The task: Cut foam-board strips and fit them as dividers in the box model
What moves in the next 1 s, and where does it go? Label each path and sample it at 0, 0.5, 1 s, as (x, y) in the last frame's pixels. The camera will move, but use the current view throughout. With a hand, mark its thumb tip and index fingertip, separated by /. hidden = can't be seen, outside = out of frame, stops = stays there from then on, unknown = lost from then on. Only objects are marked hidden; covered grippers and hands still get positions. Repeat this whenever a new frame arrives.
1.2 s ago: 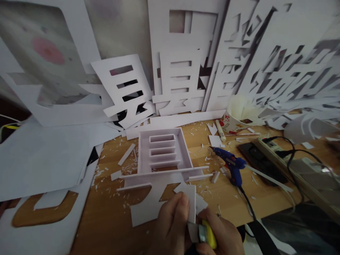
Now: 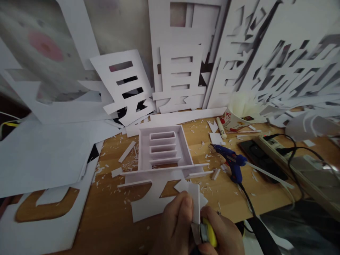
left hand: (189, 195)/(190, 196) (186, 194)/(190, 204) (189, 194)/(193, 204)

